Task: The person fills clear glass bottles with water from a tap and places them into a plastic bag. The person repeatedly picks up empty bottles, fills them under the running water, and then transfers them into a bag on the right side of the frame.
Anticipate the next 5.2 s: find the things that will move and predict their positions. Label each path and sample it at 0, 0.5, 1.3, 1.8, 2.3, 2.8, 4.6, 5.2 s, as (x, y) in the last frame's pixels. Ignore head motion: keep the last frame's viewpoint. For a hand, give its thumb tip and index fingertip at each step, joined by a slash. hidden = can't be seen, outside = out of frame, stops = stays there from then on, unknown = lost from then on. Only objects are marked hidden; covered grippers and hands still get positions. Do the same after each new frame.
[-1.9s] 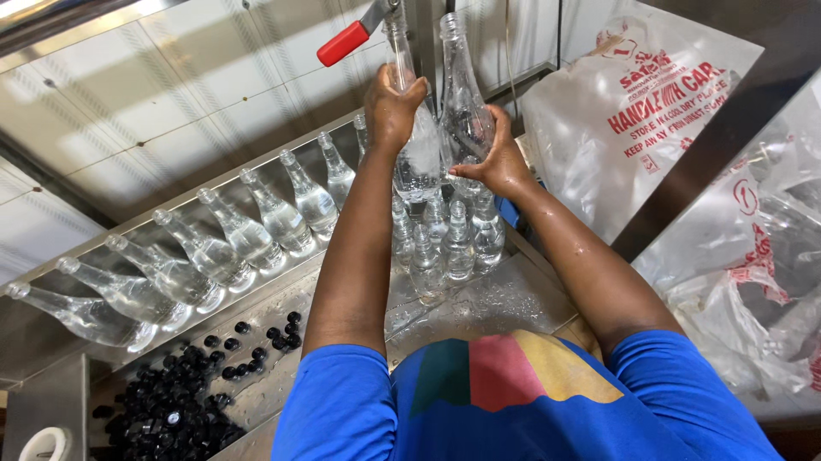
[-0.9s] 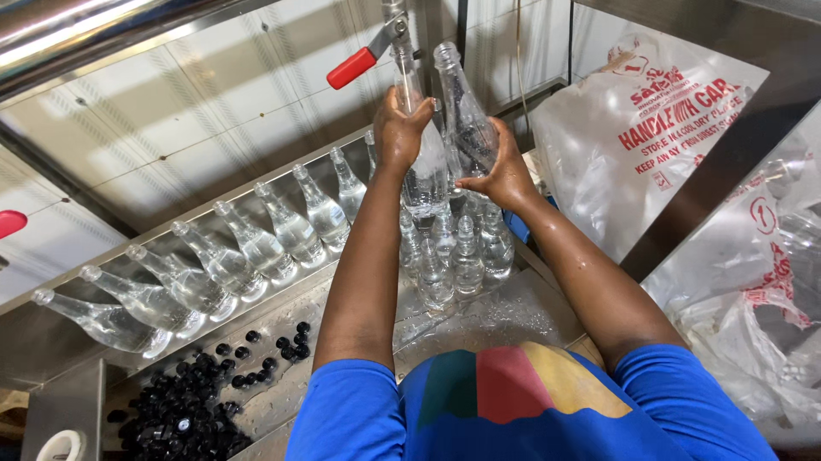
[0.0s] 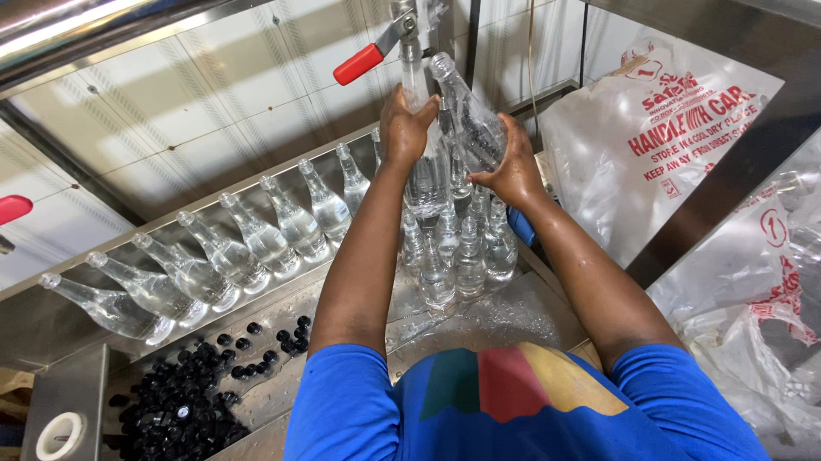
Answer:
clear glass bottle: (425, 154) (378, 171) (377, 185) (376, 273) (399, 284) stops
clear glass bottle: (473, 124) (443, 128) (452, 134) (431, 155) (437, 153) (440, 152) (410, 155) (426, 160)
left hand: (438, 99)/(423, 95) (396, 126)/(368, 123) (392, 148)/(369, 132) (380, 232)/(366, 223) (398, 229)/(348, 211) (448, 88)/(428, 86) (415, 97)/(395, 97) (432, 93)/(414, 77)
right hand: (467, 180)/(501, 114) (444, 183)/(469, 117) (454, 188)/(480, 123) (419, 194)/(447, 137) (427, 199)/(448, 142) (485, 213)/(518, 146) outside (490, 266)/(500, 260)

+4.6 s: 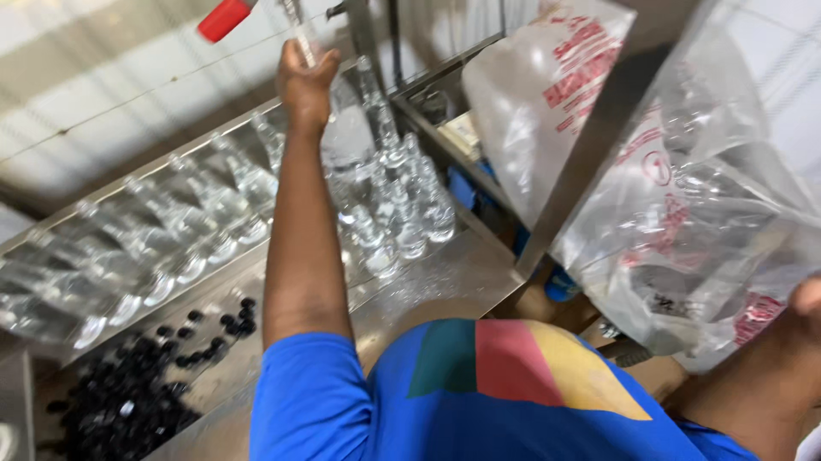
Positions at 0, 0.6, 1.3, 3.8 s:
clear glass bottle: (337, 113) (354, 116) (342, 105) hidden
clear glass bottle: hidden (447, 242) (444, 135) (526, 169)
left hand: (334, 47)/(313, 48) (349, 41)/(328, 23) (342, 38)/(327, 43) unknown
right hand: (795, 290)/(773, 206) (429, 222)/(439, 216) (423, 102)/(433, 99) (447, 187)/(446, 186)

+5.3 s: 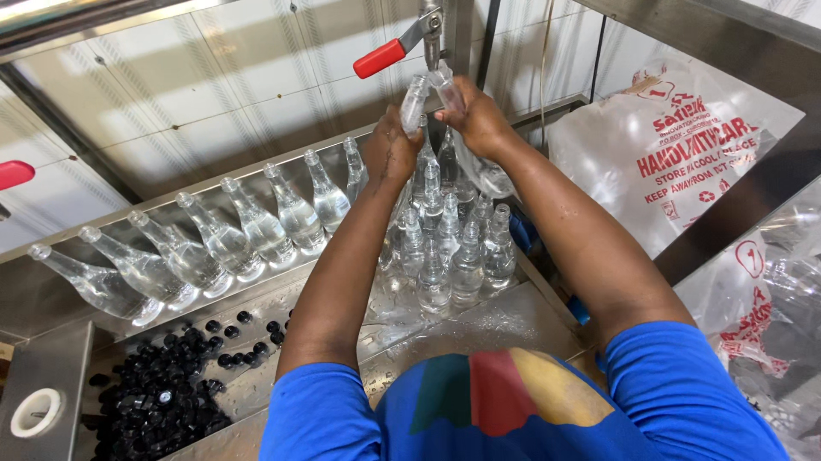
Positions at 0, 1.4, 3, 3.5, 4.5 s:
clear glass bottle: (399, 173) (397, 275) hidden hidden hidden
clear glass bottle: (477, 147) (452, 170) hidden (418, 169) (452, 138)
clear glass bottle: hidden hidden (741, 274) (720, 283) (526, 204)
left hand: (417, 130)/(408, 130) (410, 264)/(379, 241) unknown
right hand: (436, 113)/(444, 89) (441, 119)/(448, 113) (742, 300)/(733, 300) (727, 331)/(740, 316) (501, 85)/(508, 74)

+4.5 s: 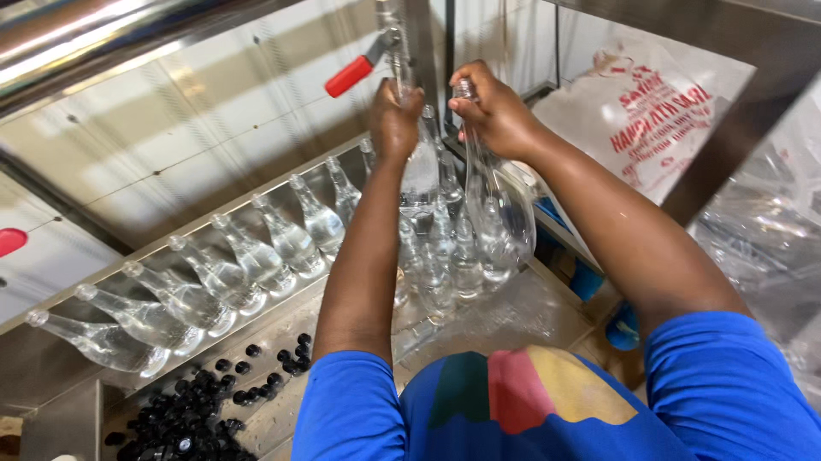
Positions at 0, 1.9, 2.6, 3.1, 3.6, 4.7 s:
clear glass bottle: (416, 151) (421, 154) (413, 154) (406, 155) (400, 154) (364, 167)
clear glass bottle: (494, 205) (597, 196) (587, 209) (568, 200) (514, 276) (433, 141)
left hand: (419, 90)/(410, 94) (433, 80)/(423, 114) unknown
right hand: (448, 99)/(455, 87) (491, 225)/(500, 228) (509, 262)/(515, 260) (489, 218)/(477, 210) (498, 263)/(522, 222) (407, 140)/(418, 110)

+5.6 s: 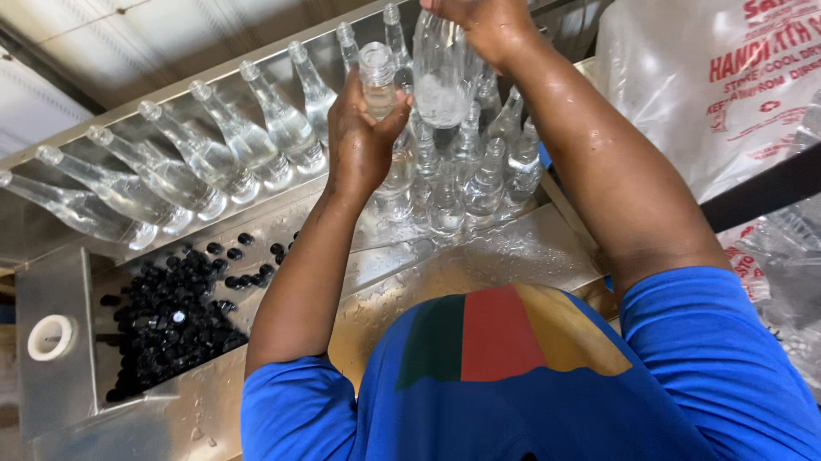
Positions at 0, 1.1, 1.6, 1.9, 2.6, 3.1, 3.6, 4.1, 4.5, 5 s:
clear glass bottle: (390, 147) (411, 223) stops
clear glass bottle: hidden (477, 69) (445, 58) (434, 67) (447, 71) (452, 62) (447, 52) (440, 62) (399, 77) (403, 75)
clear glass bottle: hidden hidden hidden outside (813, 221) outside (531, 96) (520, 49) (486, 40) (500, 43)
left hand: (409, 99)/(391, 74) (434, 197)/(397, 179) outside outside outside outside outside outside (412, 6)/(398, 9) (421, 12)/(408, 7)

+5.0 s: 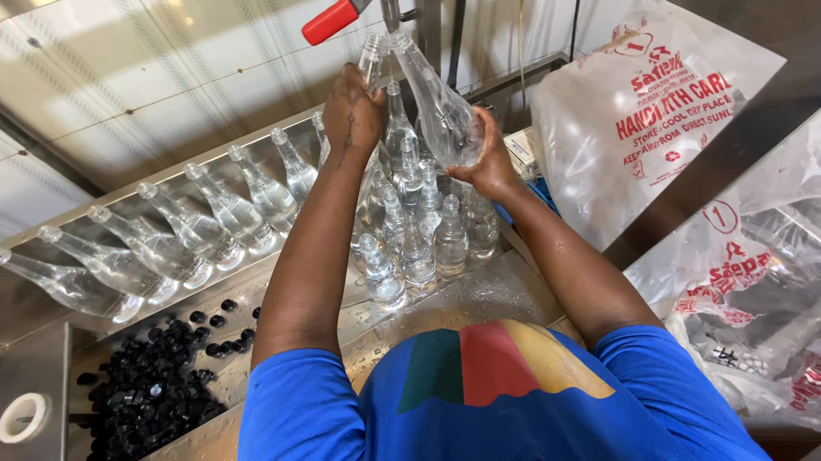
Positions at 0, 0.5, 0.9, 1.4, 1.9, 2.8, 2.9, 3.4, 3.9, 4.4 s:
clear glass bottle: (364, 141) (432, 122) (423, 137) (426, 127) (419, 125) (402, 128) (391, 135) (362, 149) (370, 138) (353, 151)
clear glass bottle: (443, 113) (529, 176) (538, 198) (533, 157) (525, 184) (456, 99) (453, 95) (432, 101) (448, 106) (440, 100)
left hand: (374, 93)/(364, 90) (406, 60)/(414, 71) (452, 57)/(456, 73) (447, 36)/(441, 57) (426, 43)/(402, 13) (416, 67)/(379, 54) (408, 81)/(375, 67) (383, 94)/(360, 84) (386, 90)/(367, 82) (364, 97)/(344, 87)
right hand: (443, 172)/(474, 108) (553, 231)/(569, 158) (563, 207)/(534, 173) (521, 177)/(496, 146) (547, 220)/(560, 153) (457, 163)/(488, 90) (457, 160)/(485, 89) (435, 162)/(461, 90) (454, 165)/(480, 95) (443, 160)/(473, 91)

